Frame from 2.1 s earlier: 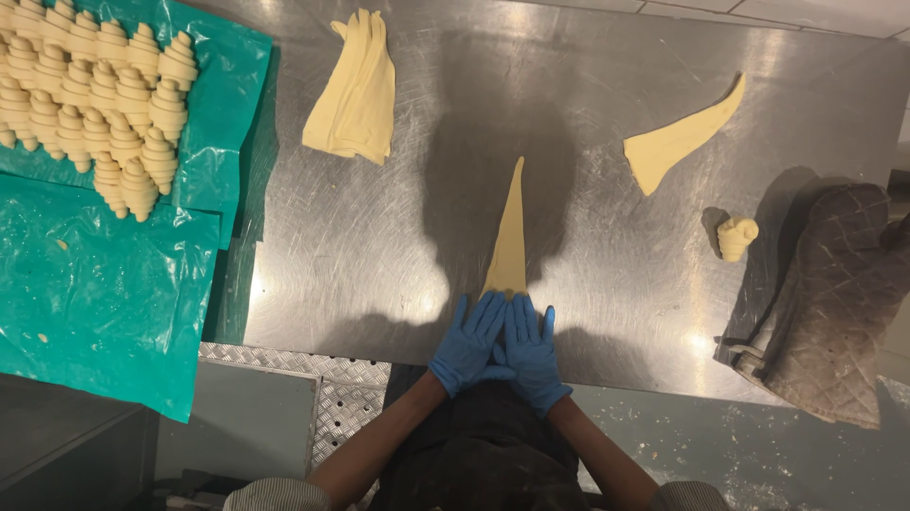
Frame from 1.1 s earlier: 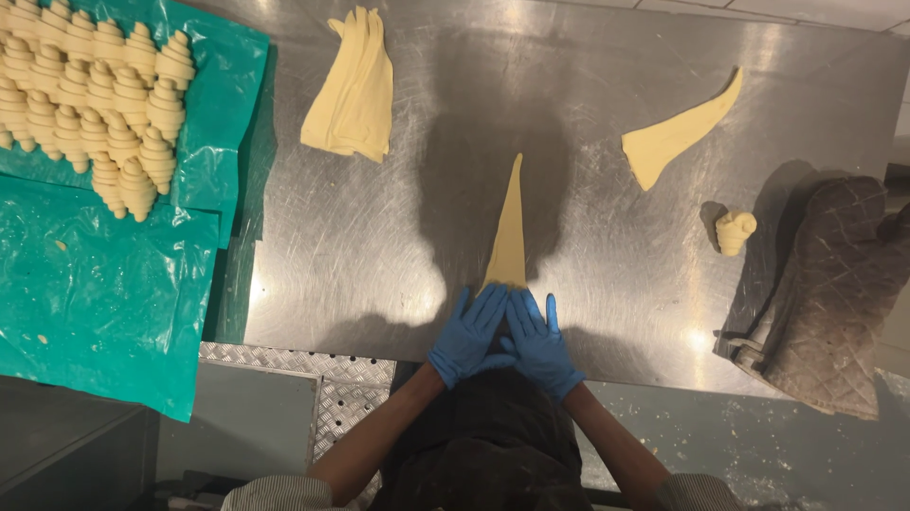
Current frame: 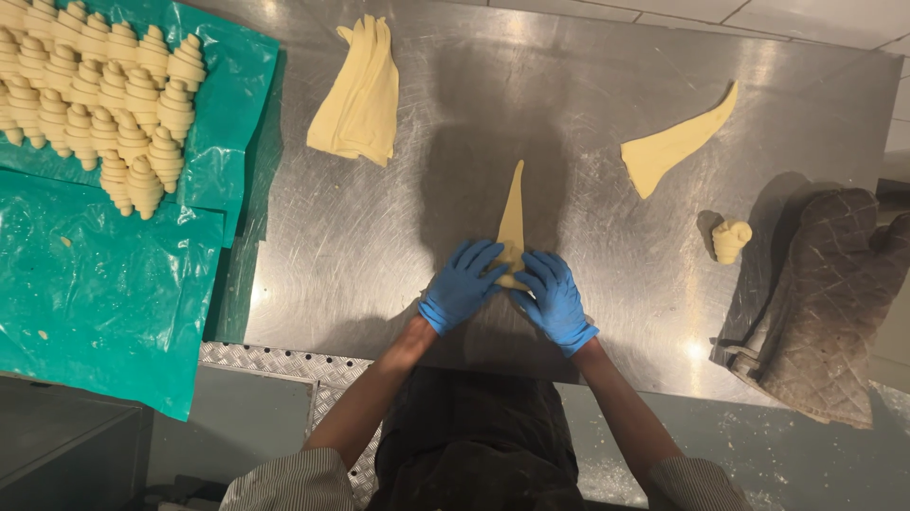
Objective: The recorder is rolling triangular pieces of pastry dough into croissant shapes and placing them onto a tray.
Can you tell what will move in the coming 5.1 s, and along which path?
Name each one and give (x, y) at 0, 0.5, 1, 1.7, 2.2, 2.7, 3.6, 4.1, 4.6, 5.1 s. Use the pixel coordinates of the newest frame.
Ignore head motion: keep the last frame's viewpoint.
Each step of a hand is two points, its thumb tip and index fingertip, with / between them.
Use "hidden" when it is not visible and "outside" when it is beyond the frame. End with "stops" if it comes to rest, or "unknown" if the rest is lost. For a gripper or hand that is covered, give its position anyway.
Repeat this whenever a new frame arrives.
dough triangle / croissant: (510, 253) (515, 254) (525, 241) (521, 259) (527, 268) (525, 264) (532, 260) (527, 257) (425, 250) (99, 186)
left hand: (498, 289)/(505, 266) (502, 280)/(510, 259) (519, 255)/(520, 222) (513, 272)/(526, 247) (514, 280)/(534, 248) (520, 276)/(539, 242) (521, 267)/(538, 236) (515, 262)/(534, 232) (414, 256)/(443, 232) (132, 188)/(117, 168)
right hand: (516, 294)/(518, 273) (523, 283)/(527, 260) (534, 257)/(579, 208) (535, 268)/(536, 200) (555, 270)/(554, 216) (559, 268)/(562, 215) (555, 257)/(559, 216) (555, 253)/(560, 205) (452, 234)/(444, 185) (457, 223)/(447, 206)

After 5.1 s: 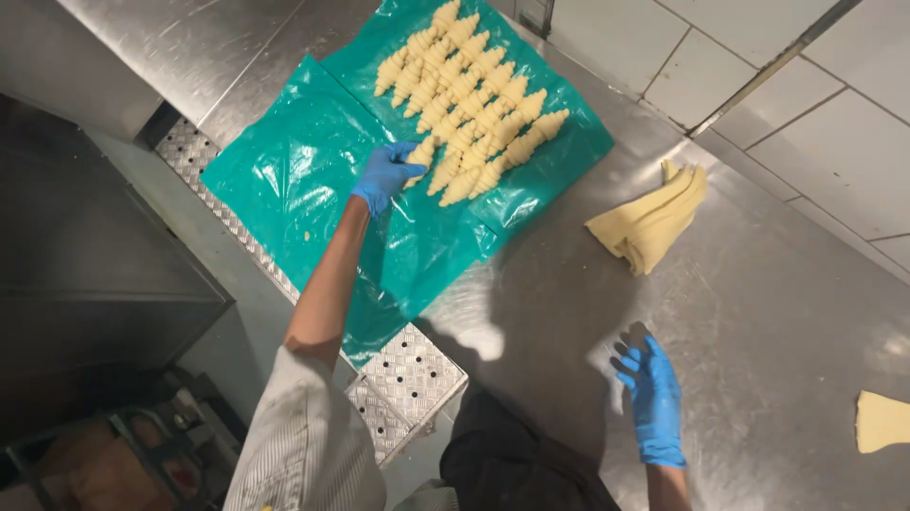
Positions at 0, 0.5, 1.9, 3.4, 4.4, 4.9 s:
dough triangle / croissant: (886, 422) (886, 422) outside (672, 423) (690, 407) (701, 394)
left hand: (426, 170)/(424, 150) (434, 172)/(431, 148) (877, 465)/(846, 425) (616, 436)/(618, 434) outside/(678, 460) outside/(672, 459)
right hand: (658, 356)/(645, 334) (676, 361)/(663, 340) outside (709, 411)/(697, 401) (729, 362)/(716, 357) (762, 321)/(747, 320)

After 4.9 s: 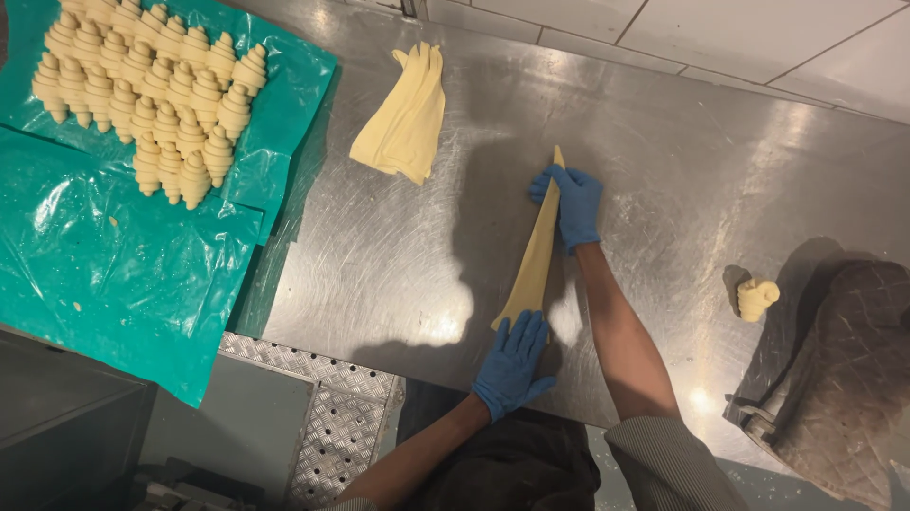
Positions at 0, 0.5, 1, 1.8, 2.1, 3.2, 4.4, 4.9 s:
left hand: (556, 381)/(541, 327) (556, 379)/(541, 323) (538, 367)/(508, 301) (513, 379)/(500, 322) (522, 408)/(512, 340) (521, 374)/(514, 315) (517, 330)/(518, 291) (520, 311)/(528, 288)
right hand: (555, 166)/(546, 172) (566, 128)/(557, 136) (588, 189)/(595, 168) (536, 373)/(545, 337) (511, 382)/(525, 344) (519, 356)/(526, 317) (530, 322)/(532, 307) (532, 308)/(541, 289)

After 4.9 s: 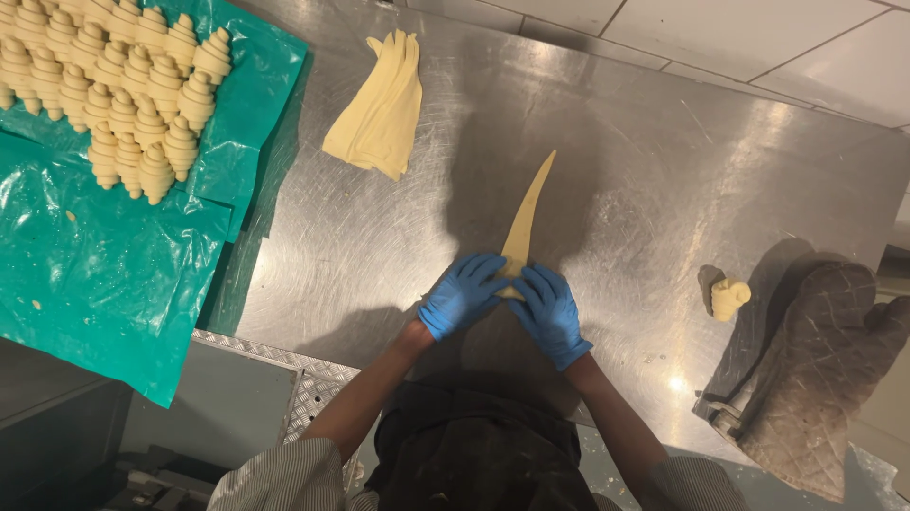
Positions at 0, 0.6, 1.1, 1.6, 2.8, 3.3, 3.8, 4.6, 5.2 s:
dough triangle / croissant: (513, 261) (521, 253) (539, 246) (549, 282) (574, 309) (573, 308) (567, 303) (553, 294) (244, 236)
left hand: (498, 302)/(507, 279) (505, 277)/(516, 256) (528, 266)/(531, 225) (532, 283)/(551, 261) (556, 313)/(576, 289) (557, 309)/(575, 284) (561, 312)/(577, 280) (542, 305)/(560, 269) (260, 250)/(252, 227)
right hand: (510, 299)/(519, 280) (517, 283)/(527, 257) (539, 265)/(580, 213) (546, 302)/(551, 235) (590, 322)/(595, 261) (596, 315)/(609, 250) (591, 315)/(602, 251) (575, 300)/(580, 242) (453, 257)/(438, 242)

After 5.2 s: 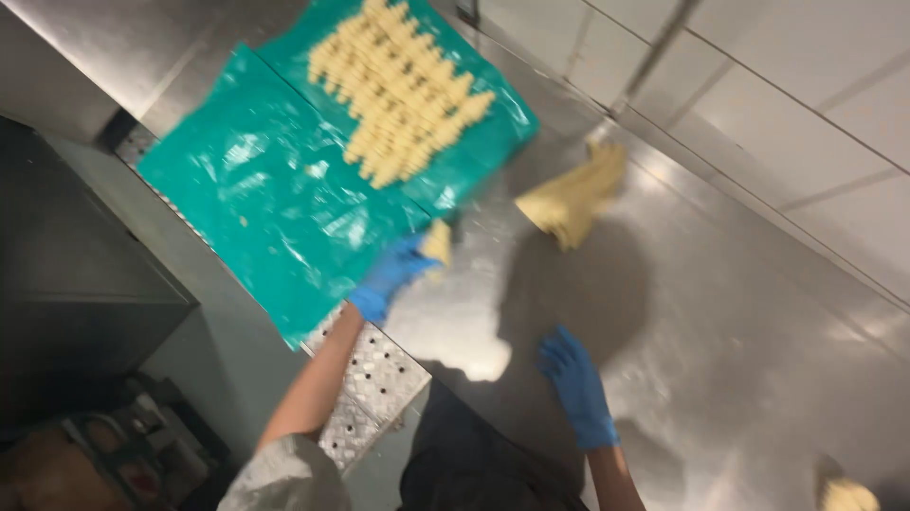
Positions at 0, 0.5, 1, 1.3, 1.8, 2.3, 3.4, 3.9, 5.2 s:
dough triangle / croissant: (437, 246) (336, 125) (342, 130) (360, 133) stops
stack of dough triangles: (573, 196) (573, 196) (573, 196) (573, 196) (585, 212) (601, 215) outside (755, 383) (755, 383)
flat dough triangle: hidden hidden hidden hidden hidden hidden (579, 199) (601, 319) (602, 313)
left hand: (435, 261)/(436, 241) (350, 147)/(344, 118) (350, 152)/(346, 122) (346, 150)/(325, 121) (554, 236)/(543, 202) (572, 238)/(567, 218) (595, 199)/(594, 178) (559, 429)/(575, 412) (566, 341)/(565, 322)
right hand: (571, 350)/(559, 330) (561, 324)/(548, 305) (556, 287)/(585, 269) (528, 251)/(580, 219) (542, 245)/(597, 220) (560, 254)/(609, 241) (873, 421)/outside (639, 426)/(663, 419) (580, 353)/(587, 338)

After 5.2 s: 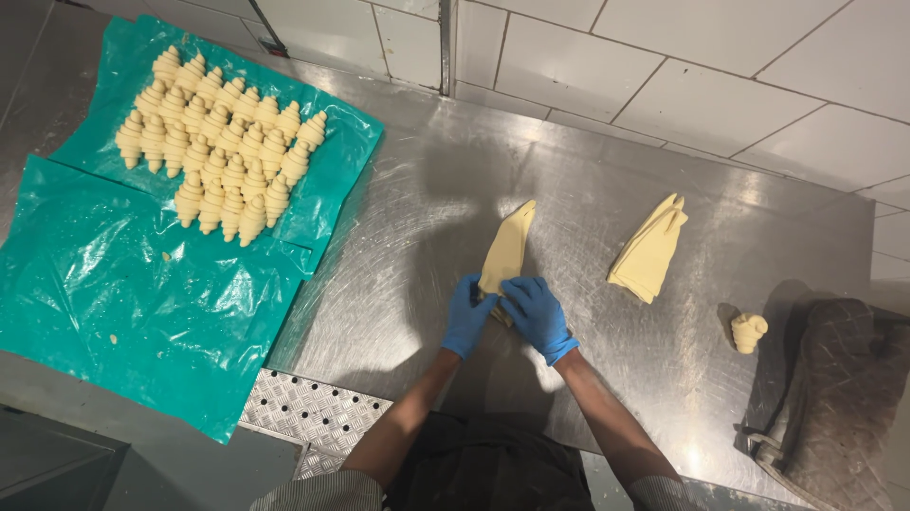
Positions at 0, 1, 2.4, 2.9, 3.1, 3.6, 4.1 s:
flat dough triangle: (505, 255) (503, 251) (533, 264) (542, 285) (545, 293) (551, 311) (591, 335)
flat dough triangle: hidden hidden hidden hidden hidden (580, 311) (655, 323)
left hand: (494, 295)/(485, 279) (491, 293)/(481, 277) (533, 294)/(529, 267) (547, 309)/(545, 283) (540, 312)/(546, 289) (526, 312)/(544, 313) (560, 333)/(563, 319)
right hand: (505, 299)/(504, 284) (499, 299)/(501, 288) (541, 299)/(546, 280) (560, 314)/(561, 299) (567, 319)/(569, 305) (592, 321)/(584, 315) (705, 325)/(694, 318)

